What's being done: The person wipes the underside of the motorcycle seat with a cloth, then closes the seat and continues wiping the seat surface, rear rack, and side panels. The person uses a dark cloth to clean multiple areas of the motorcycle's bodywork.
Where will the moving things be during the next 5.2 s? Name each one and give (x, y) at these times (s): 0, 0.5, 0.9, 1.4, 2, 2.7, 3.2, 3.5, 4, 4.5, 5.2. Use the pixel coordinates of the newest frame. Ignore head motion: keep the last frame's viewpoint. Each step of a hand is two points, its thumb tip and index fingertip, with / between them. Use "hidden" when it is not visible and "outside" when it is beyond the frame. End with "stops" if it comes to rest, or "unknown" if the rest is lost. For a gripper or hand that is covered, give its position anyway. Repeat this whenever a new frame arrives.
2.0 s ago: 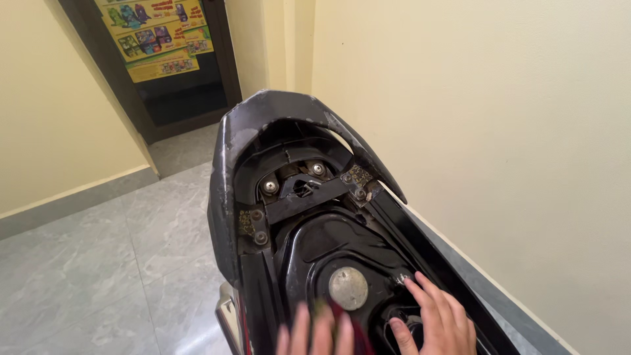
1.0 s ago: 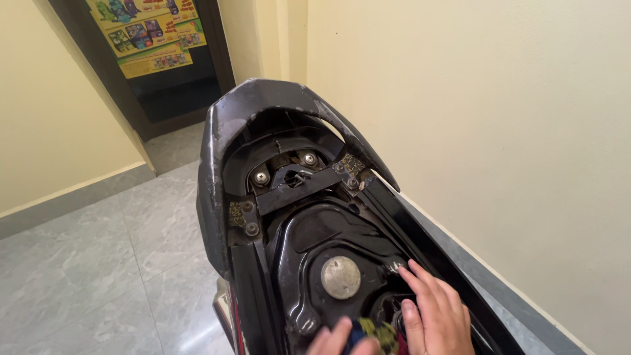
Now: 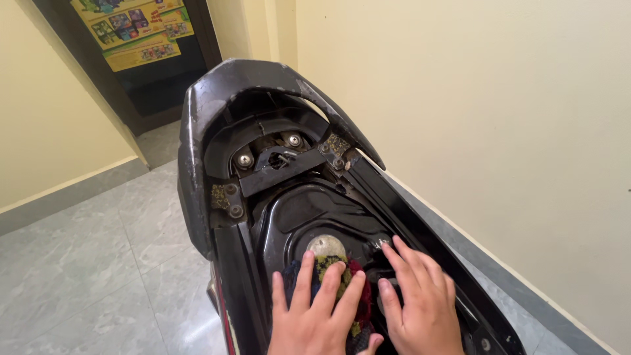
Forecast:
dark red, yellow and blue checked cloth: (330, 288) (331, 275) (360, 322) (344, 325) (323, 240) (296, 213) (327, 250) (312, 231) (321, 270) (320, 278) (319, 288)
left hand: (382, 333)/(362, 274) (358, 300)/(346, 253) (374, 342)/(376, 310) (403, 334)/(402, 339) (334, 265)/(344, 261) (317, 235)/(306, 205) (329, 259)/(328, 237) (337, 245)/(327, 222) (360, 299)/(368, 302) unknown
right hand: (381, 282)/(382, 245) (379, 295)/(374, 256) (390, 289)/(375, 256) (420, 276)/(405, 248) (436, 274)/(438, 250) stops

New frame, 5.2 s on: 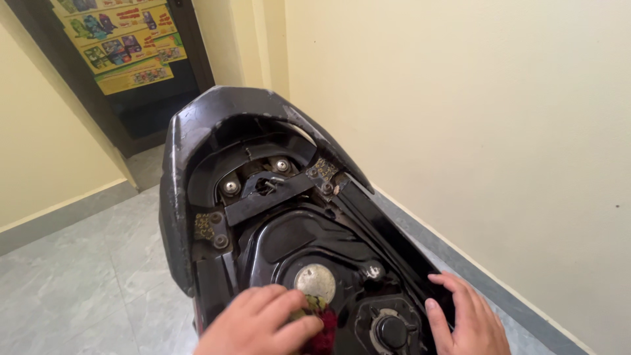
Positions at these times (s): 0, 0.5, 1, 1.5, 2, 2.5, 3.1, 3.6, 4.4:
dark red, yellow and blue checked cloth: (311, 323) (288, 284) (315, 316) (309, 351) (314, 333) (303, 282) outside (365, 342) (311, 275)
left hand: (315, 337)/(321, 321) (303, 316)/(296, 279) outside/(333, 302) outside/(326, 354) (315, 351)/(309, 332) (322, 316)/(306, 284) outside outside/(381, 348) (328, 304)/(324, 266)
right hand: (431, 300)/(432, 275) (428, 302)/(428, 275) (410, 314)/(405, 271) stops

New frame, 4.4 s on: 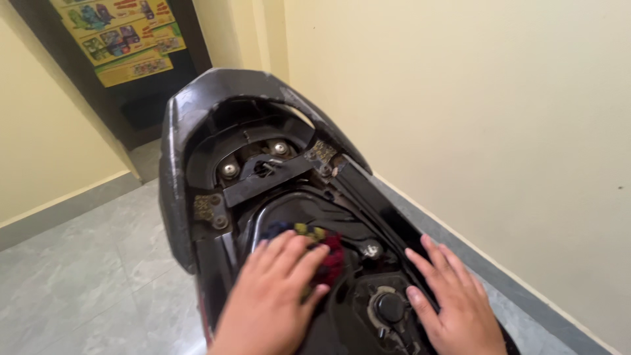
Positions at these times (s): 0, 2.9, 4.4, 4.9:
dark red, yellow and blue checked cloth: (311, 248) (205, 225) outside hidden
black motorcycle seat: hidden hidden (319, 290) (387, 353)
left hand: (328, 276)/(323, 240) (200, 233)/(210, 222) (326, 353)/(386, 290) outside

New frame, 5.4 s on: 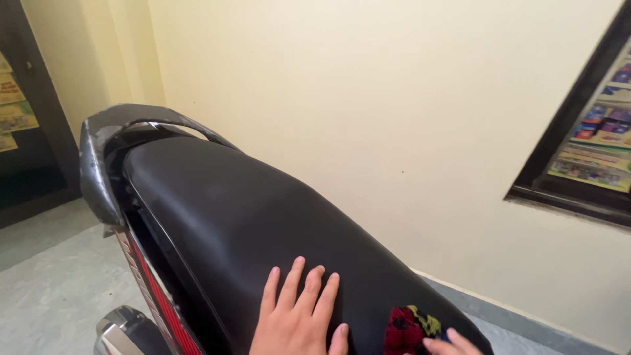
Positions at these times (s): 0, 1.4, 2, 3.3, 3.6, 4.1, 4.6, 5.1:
dark red, yellow and blue checked cloth: hidden (405, 287) (443, 277) (403, 330) (457, 314) (441, 296) stops
left hand: (344, 326)/(334, 275) (342, 304)/(328, 257) (343, 306)/(329, 260) (331, 300)/(329, 259) (330, 301)/(327, 259) (331, 303)/(329, 261) (336, 303)/(332, 261) (337, 305)/(333, 262)

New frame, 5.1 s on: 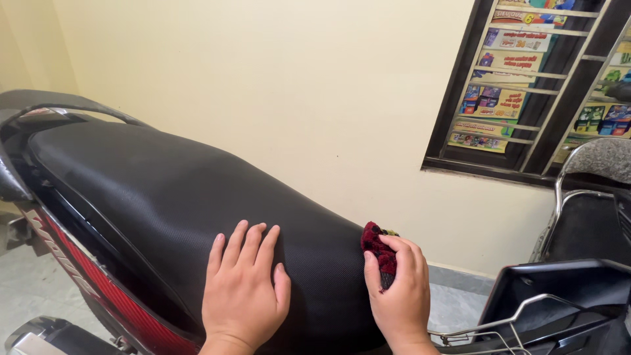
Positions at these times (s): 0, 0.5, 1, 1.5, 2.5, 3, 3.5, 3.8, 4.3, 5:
left hand: (282, 266)/(277, 227) (282, 268)/(275, 229) (283, 269)/(276, 230) (284, 270)/(277, 231) (287, 268)/(274, 229) (290, 271)/(275, 229) (293, 271)/(279, 230) (295, 268)/(281, 228) (294, 271)/(281, 229) (297, 275)/(287, 232)
right hand: (370, 254)/(380, 238) (371, 253)/(380, 237) (371, 255)/(380, 239) (373, 255)/(382, 240) (370, 245)/(378, 232) (375, 245)/(382, 232) (376, 262)/(391, 245) (378, 263)/(392, 244) (376, 254)/(383, 231) (378, 263)/(372, 247)

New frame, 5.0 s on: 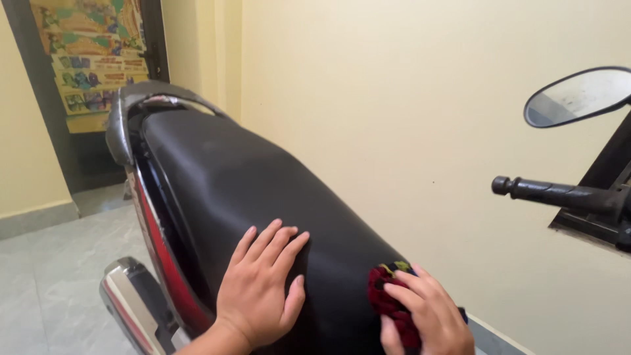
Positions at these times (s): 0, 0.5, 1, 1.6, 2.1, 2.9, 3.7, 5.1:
dark red, yellow and blue checked cloth: (394, 294) (414, 299) (413, 316) (414, 313) (419, 322) outside (429, 304) (439, 328)
left hand: (302, 279)/(306, 234) (303, 280)/(307, 239) (301, 287)/(304, 246) (303, 285)/(297, 249) (299, 287)/(294, 250) (301, 291)/(295, 254) (299, 294)/(295, 256) (291, 292)/(292, 254)
right hand: (388, 304)/(385, 283) (408, 309)/(407, 288) (408, 326)/(407, 303) (410, 331)/(410, 306) (413, 331)/(415, 310) outside (420, 315)/(428, 296) (431, 331)/(435, 313)

